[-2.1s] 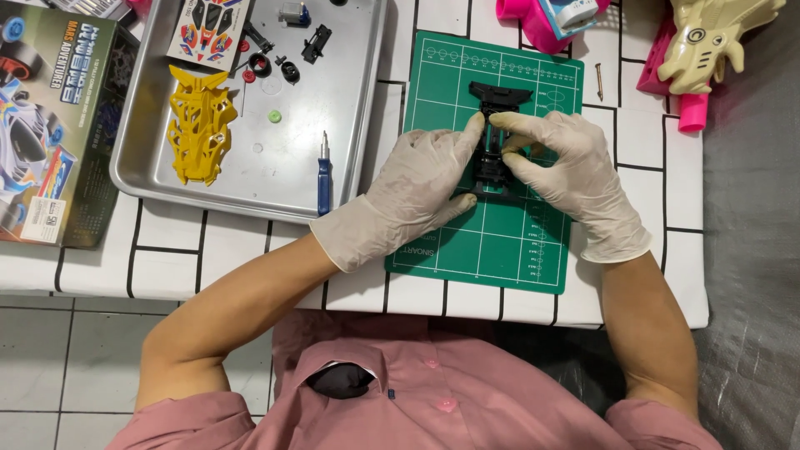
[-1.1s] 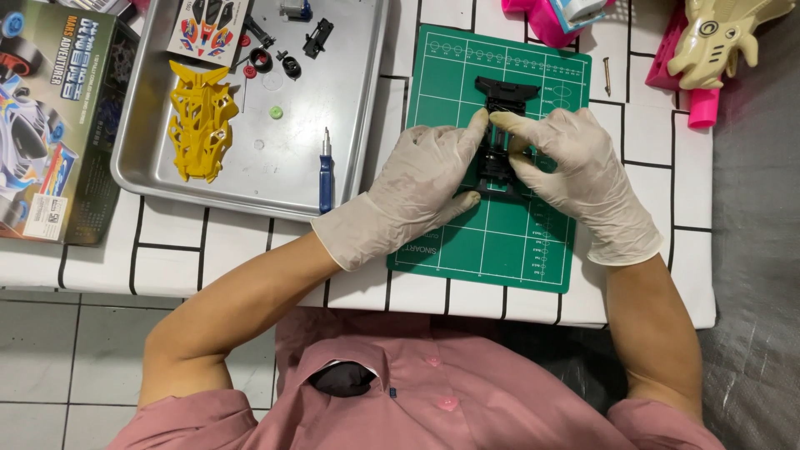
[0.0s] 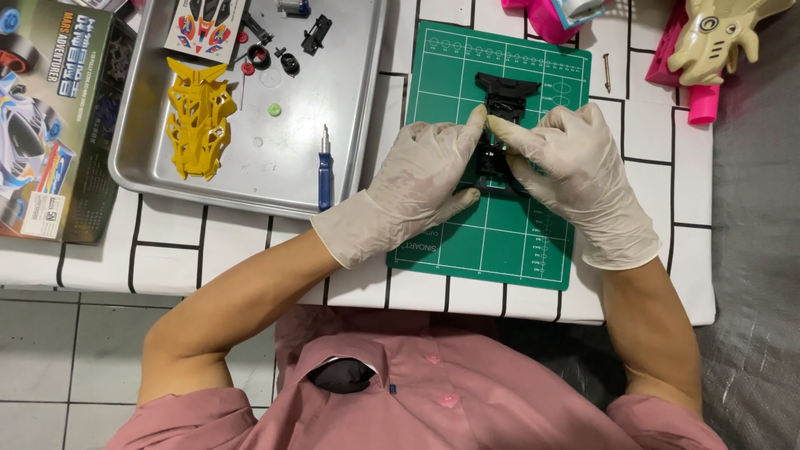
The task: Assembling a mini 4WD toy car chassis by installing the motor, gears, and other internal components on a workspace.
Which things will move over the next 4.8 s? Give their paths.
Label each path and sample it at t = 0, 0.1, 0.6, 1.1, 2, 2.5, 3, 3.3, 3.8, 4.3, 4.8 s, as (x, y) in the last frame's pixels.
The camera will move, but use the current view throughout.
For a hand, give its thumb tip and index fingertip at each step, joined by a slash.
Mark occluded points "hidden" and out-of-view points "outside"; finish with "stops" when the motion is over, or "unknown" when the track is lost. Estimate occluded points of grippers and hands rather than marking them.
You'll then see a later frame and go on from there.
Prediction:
left hand: (474, 193)/(477, 110) (474, 193)/(477, 110) (473, 193)/(478, 110) (473, 193)/(480, 112) (474, 193)/(480, 112) (475, 192)/(479, 111) (474, 193)/(477, 109) (477, 193)/(477, 111) (474, 193)/(474, 110) (487, 201)/(481, 112) (492, 173)/(522, 109)
right hand: (516, 142)/(491, 111) (518, 141)/(491, 110) (515, 150)/(509, 93) (504, 165)/(498, 98) (518, 147)/(504, 95) (524, 144)/(507, 98) (523, 145)/(502, 108) (526, 145)/(504, 109) (526, 140)/(506, 113) (592, 91)/(583, 61) (597, 90)/(610, 49)

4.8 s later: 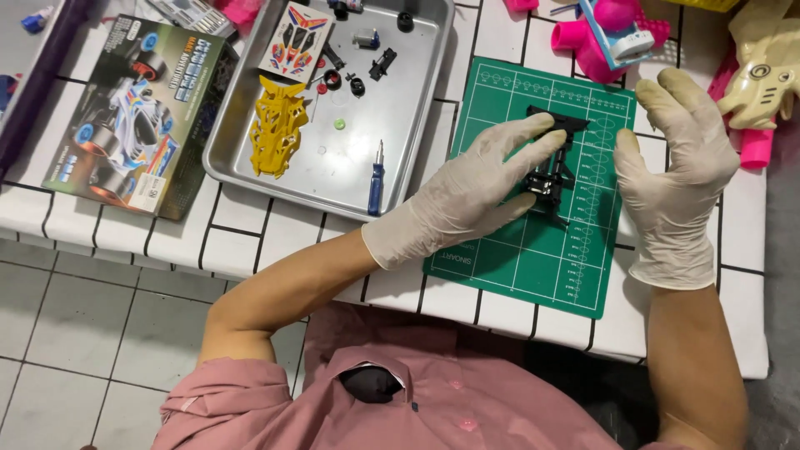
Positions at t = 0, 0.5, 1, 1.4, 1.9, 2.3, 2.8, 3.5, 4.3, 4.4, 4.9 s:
small silver motor with blue end cap: (365, 39) (365, 39) (365, 39) (369, 35) (455, 36) (572, 173) (566, 188) (566, 194) stops
left hand: (527, 195)/(559, 136) (410, 17)/outside (355, 48)/(370, 10) (366, 50)/(373, 17) (453, 48)/(458, 26) (566, 185)/(591, 157) (562, 196)/(576, 167) (559, 195)/(570, 173) stops
right hand: (633, 124)/(646, 87) (641, 118)/(641, 110) (620, 124)/(622, 110) (633, 119)/(632, 106) (616, 134)/(631, 111) (556, 192)/(580, 147) (554, 196)/(568, 169) (552, 199)/(569, 181) stops

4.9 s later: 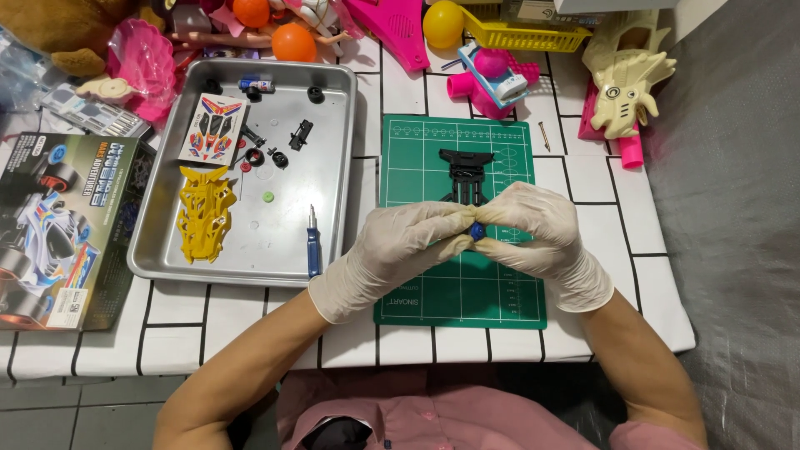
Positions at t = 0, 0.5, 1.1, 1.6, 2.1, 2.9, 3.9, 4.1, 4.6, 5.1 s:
small silver motor with blue end cap: (475, 231) (477, 229) (476, 219) (481, 223) (480, 227) (473, 209) (462, 205) (463, 207) (463, 215) (465, 216)
left hand: (470, 233)/(469, 214) (471, 238)/(470, 208) (468, 227)/(467, 197) (466, 222)/(478, 203) (466, 225)/(484, 206) (467, 206)/(474, 187) (445, 200)/(457, 178) (439, 208)/(454, 186) (452, 249)/(463, 194) (450, 249)/(466, 200)
right hand: (467, 234)/(474, 217) (471, 231)/(478, 214) (472, 221)/(475, 197) (470, 227)/(479, 203) (467, 230)/(477, 206) (470, 213)/(477, 195) (470, 212)/(462, 187) (469, 216)/(460, 191) (470, 220)/(466, 202) (467, 219)/(462, 204)

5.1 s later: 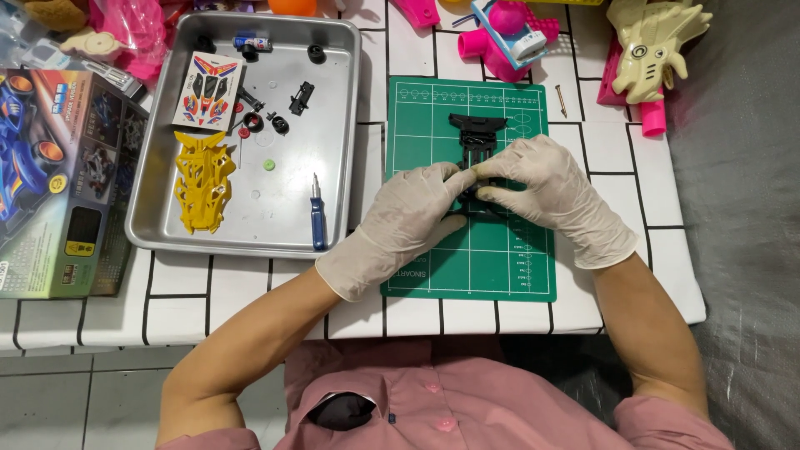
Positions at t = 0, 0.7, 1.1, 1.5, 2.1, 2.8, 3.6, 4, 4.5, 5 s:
left hand: (459, 220)/(478, 169) (460, 219)/(472, 180) (460, 221)/(469, 183) (459, 218)/(469, 185) (461, 216)/(466, 189) (464, 220)/(464, 193) (462, 217)/(470, 180) (463, 219)/(472, 179) (461, 219)/(468, 186) (470, 207)/(441, 157)
right hand: (478, 189)/(473, 174) (474, 191)/(469, 177) (473, 190)/(471, 182) (473, 191)/(476, 183) (472, 191)/(475, 185) (469, 191)/(476, 190) (483, 181)/(483, 175) (479, 185)/(480, 179) (479, 189)/(480, 183) (508, 169)/(507, 152)

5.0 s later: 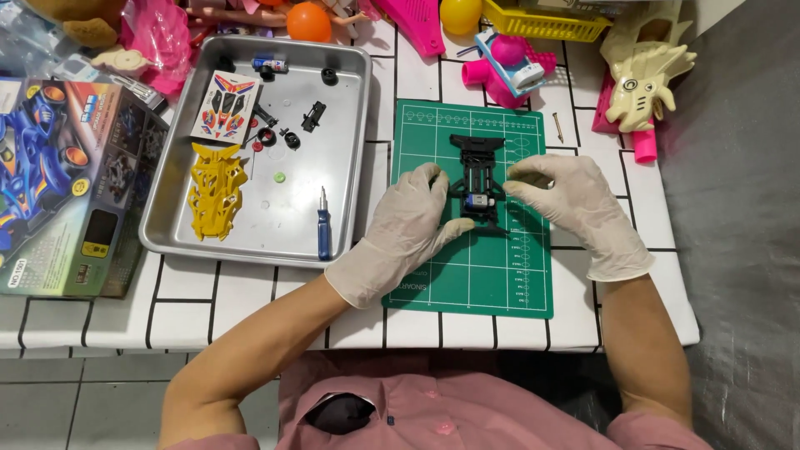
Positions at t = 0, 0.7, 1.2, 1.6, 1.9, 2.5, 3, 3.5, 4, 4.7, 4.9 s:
small silver motor with blue end cap: (478, 200) (474, 201) (478, 206) (475, 208) (476, 207) (477, 209) (472, 214) stops
left hand: (471, 224)/(444, 176) (473, 215)/(455, 191) (478, 205)/(470, 204) (476, 207)/(468, 207) (478, 207)/(468, 202) (472, 210)/(464, 180) (449, 207)/(455, 188) (439, 205)/(429, 206) (279, 118)/(285, 116) (266, 115)/(266, 114) (271, 112)/(278, 112)
right hand: (507, 189)/(507, 174) (490, 208)/(497, 188) (475, 215)/(481, 184) (468, 218)/(470, 185) (473, 214)/(474, 180) (493, 206)/(490, 177) (493, 206)/(486, 188) (495, 205)/(486, 193) (495, 188)/(490, 185) (506, 173)/(499, 168) (509, 170)/(502, 162)

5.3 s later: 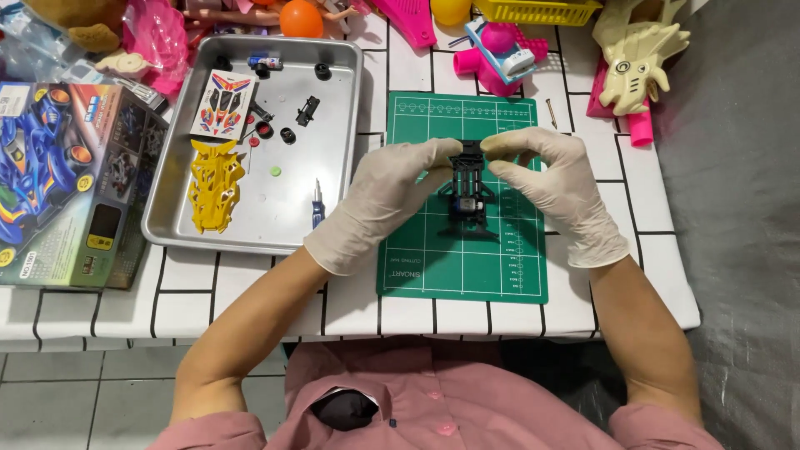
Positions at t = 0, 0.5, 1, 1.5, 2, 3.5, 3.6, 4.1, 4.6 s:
left hand: (446, 169)/(460, 149) (453, 183)/(465, 134) (465, 212)/(459, 173) (466, 234)/(468, 205) (465, 238)/(469, 199) (463, 237)/(466, 201) (462, 236)/(465, 198) (464, 240)/(467, 200) (463, 244)/(465, 204)
right hand: (486, 167)/(483, 146) (468, 180)/(468, 162) (482, 151)/(481, 132) (474, 151)/(467, 139) (472, 144)/(458, 143) (463, 149)/(463, 148) (463, 148)/(461, 145) (467, 149)/(465, 147) (470, 153)/(466, 153)

